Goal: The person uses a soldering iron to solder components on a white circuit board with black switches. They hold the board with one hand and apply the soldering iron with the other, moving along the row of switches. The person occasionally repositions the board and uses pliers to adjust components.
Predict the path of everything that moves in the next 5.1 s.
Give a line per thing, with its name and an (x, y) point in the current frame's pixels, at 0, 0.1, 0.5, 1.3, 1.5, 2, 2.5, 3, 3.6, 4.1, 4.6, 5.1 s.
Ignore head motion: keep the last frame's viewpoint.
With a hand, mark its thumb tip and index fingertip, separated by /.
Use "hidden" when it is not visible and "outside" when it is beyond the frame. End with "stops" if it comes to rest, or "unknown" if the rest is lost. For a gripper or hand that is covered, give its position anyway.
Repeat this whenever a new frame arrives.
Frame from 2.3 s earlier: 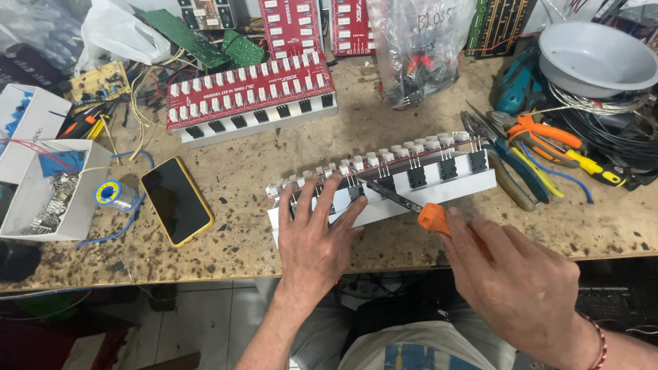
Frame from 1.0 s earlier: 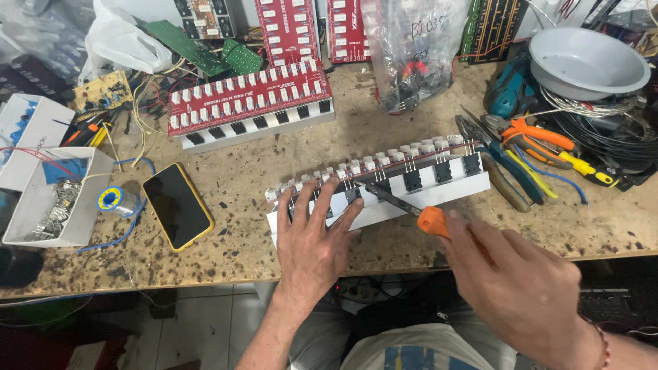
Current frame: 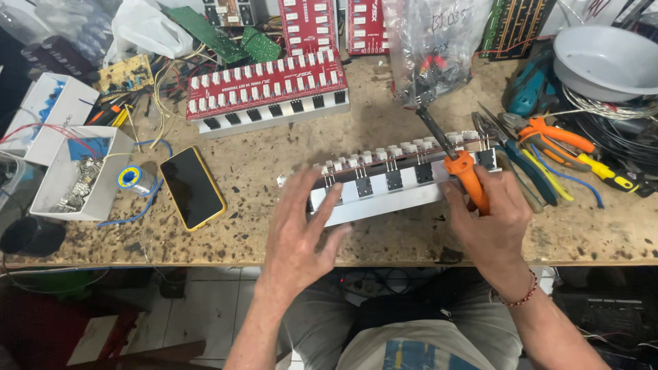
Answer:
orange-handled soldering iron: (461, 165) (458, 168) (411, 210) (393, 214) (394, 214) (394, 214) (396, 215) (393, 219) (385, 237) stops
long circuit board on white heatsink with black transistors: (391, 183) (390, 181) (385, 181) (378, 181) (378, 181) (377, 181) (382, 180) stops
left hand: (348, 225)/(344, 187) (344, 223)/(338, 190) (334, 224)/(337, 195) (314, 218)/(337, 197) (314, 222)/(336, 197) (320, 210)/(326, 196) (322, 219)/(327, 201) (322, 218)/(327, 201) (323, 217)/(328, 200) (323, 220)/(328, 199) (318, 217)/(325, 198) (325, 220)/(328, 202)
right hand: (448, 183)/(474, 167) (450, 184)/(471, 168) (430, 219)/(427, 202) (419, 216)/(407, 214) (411, 222)/(410, 214) (415, 219)/(411, 217) (413, 225)/(412, 219) (407, 233)/(410, 220) (397, 279)/(397, 242) (406, 268)/(401, 242) stops

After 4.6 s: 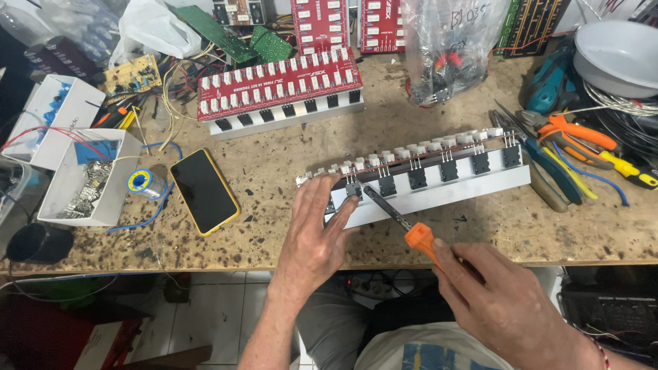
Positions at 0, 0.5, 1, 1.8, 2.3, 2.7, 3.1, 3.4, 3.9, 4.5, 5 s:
orange-handled soldering iron: (419, 237) (420, 239) (422, 240) (467, 222) (446, 231) (430, 171) (429, 164) (417, 196) (399, 228) (393, 229) (393, 232)
long circuit board on white heatsink with black transistors: (413, 179) (414, 180) (415, 181) (415, 181) (416, 181) (416, 184) (417, 178) (413, 175) (401, 182) (393, 185) (396, 185)
left hand: (342, 219)/(352, 199) (350, 222)/(356, 203) (350, 221)/(354, 203) (350, 222)/(356, 203) (354, 221)/(358, 202) (359, 228)/(355, 199) (345, 224)/(339, 203) (339, 224)/(331, 201) (321, 220)/(325, 207) (312, 216)/(321, 209) (312, 219)/(324, 210)
right hand: (443, 270)/(434, 244) (442, 271)/(435, 243) (444, 272)/(436, 244) (482, 253)/(489, 237) (462, 263)/(466, 243) (432, 196)/(447, 178) (432, 189)/(442, 171) (435, 220)/(434, 196) (428, 253)/(416, 222) (426, 249)/(407, 226) (426, 258)/(408, 231)

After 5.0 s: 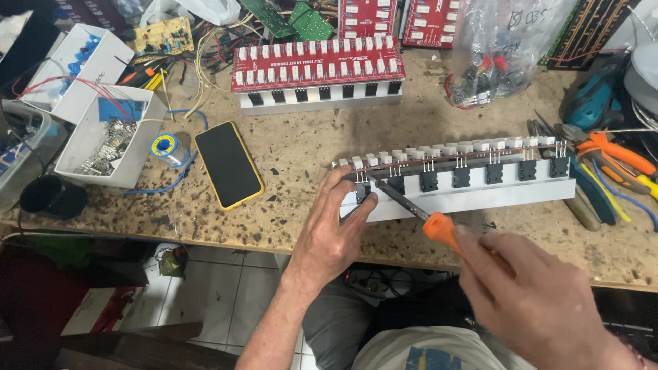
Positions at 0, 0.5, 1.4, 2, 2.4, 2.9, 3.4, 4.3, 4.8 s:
orange-handled soldering iron: (439, 228) (438, 229) (486, 180) (469, 166) (467, 162) (463, 224) (448, 224) (443, 225) (442, 224)
long circuit board on white heatsink with black transistors: (454, 179) (455, 178) (459, 179) (466, 187) (462, 185) (452, 181) (447, 182) (447, 181) (452, 179)
left hand: (357, 203)/(372, 196) (360, 204)/(370, 192) (380, 219)/(373, 195) (354, 207)/(354, 199) (378, 204)/(360, 200) (365, 200)/(363, 195) stops
right hand: (471, 258)/(458, 229) (473, 265)/(461, 234) (497, 210)/(508, 189) (470, 191)/(479, 178) (471, 189)/(481, 173) (488, 250)/(485, 214) (475, 247)/(467, 214) (470, 254)/(465, 220) (470, 250)/(462, 217)

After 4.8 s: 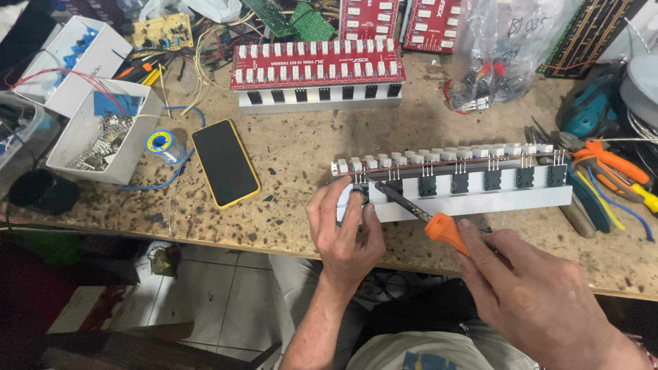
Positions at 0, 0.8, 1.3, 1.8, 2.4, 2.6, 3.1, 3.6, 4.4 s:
orange-handled soldering iron: (441, 228) (442, 228) (442, 228) (517, 222) (516, 181) (510, 178) (513, 184) (520, 182) (562, 209)
long circuit board on white heatsink with black transistors: (452, 183) (456, 182) (457, 182) (464, 183) (474, 182) (469, 184) (471, 187) (468, 186) (469, 182)
left hand: (364, 202)/(361, 195) (366, 203)/(363, 195) (367, 203)/(364, 195) (369, 203)/(366, 196) (378, 202)/(366, 195) (374, 208)/(361, 197) (408, 230)/(386, 178) (419, 213)/(454, 159) (398, 206)/(461, 182)
right hand: (468, 255)/(461, 222) (468, 256)/(462, 220) (469, 257)/(463, 223) (540, 249)/(539, 221) (520, 204)/(531, 195) (507, 199)/(525, 185) (499, 201)/(524, 190) (502, 200)/(528, 190) (579, 226)/(586, 201)

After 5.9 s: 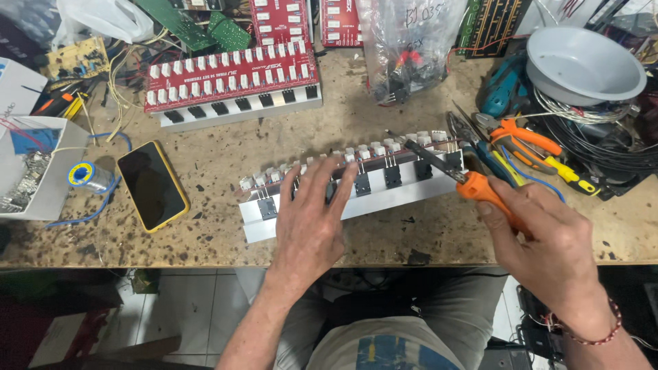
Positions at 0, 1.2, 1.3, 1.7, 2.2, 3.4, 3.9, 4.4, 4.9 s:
orange-handled soldering iron: (474, 187) (478, 141) (476, 141) (484, 142) (484, 139) (442, 212) (435, 216) stops
left hand: (328, 223)/(352, 164) (334, 211)/(346, 157) (333, 213)/(347, 158) (329, 212)/(348, 166) (331, 214)/(351, 172) (320, 206)/(335, 157) (321, 208)/(336, 160) (325, 206)/(340, 161) (327, 209)/(341, 160)
right hand: (489, 204)/(493, 182) (457, 167)/(487, 145) (456, 167)/(487, 143) (471, 165)/(481, 152) (459, 161)/(478, 153) (453, 225)/(456, 203) (464, 237)/(453, 209) (459, 236)/(453, 212) (462, 237)/(455, 221)

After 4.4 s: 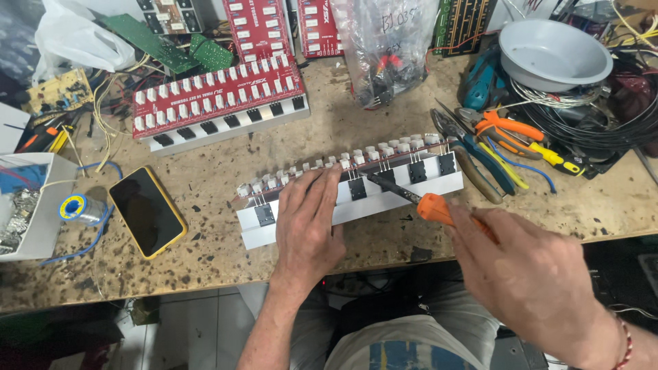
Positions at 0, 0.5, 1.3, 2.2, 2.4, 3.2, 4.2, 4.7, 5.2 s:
orange-handled soldering iron: (433, 208) (432, 210) (444, 203) (453, 205) (452, 205) (456, 207) (436, 216) (433, 220) (432, 221)
left hand: (325, 213)/(336, 167) (327, 216)/(336, 166) (329, 221)/(357, 186) (329, 218)/(347, 200) stops
right hand: (459, 228)/(450, 205) (462, 229)/(453, 213) (468, 221)/(462, 199) (478, 222)/(474, 203) (478, 222)/(474, 204) (480, 220)/(475, 202) (459, 230)/(454, 216) (454, 236)/(455, 224) (451, 239)/(453, 225)

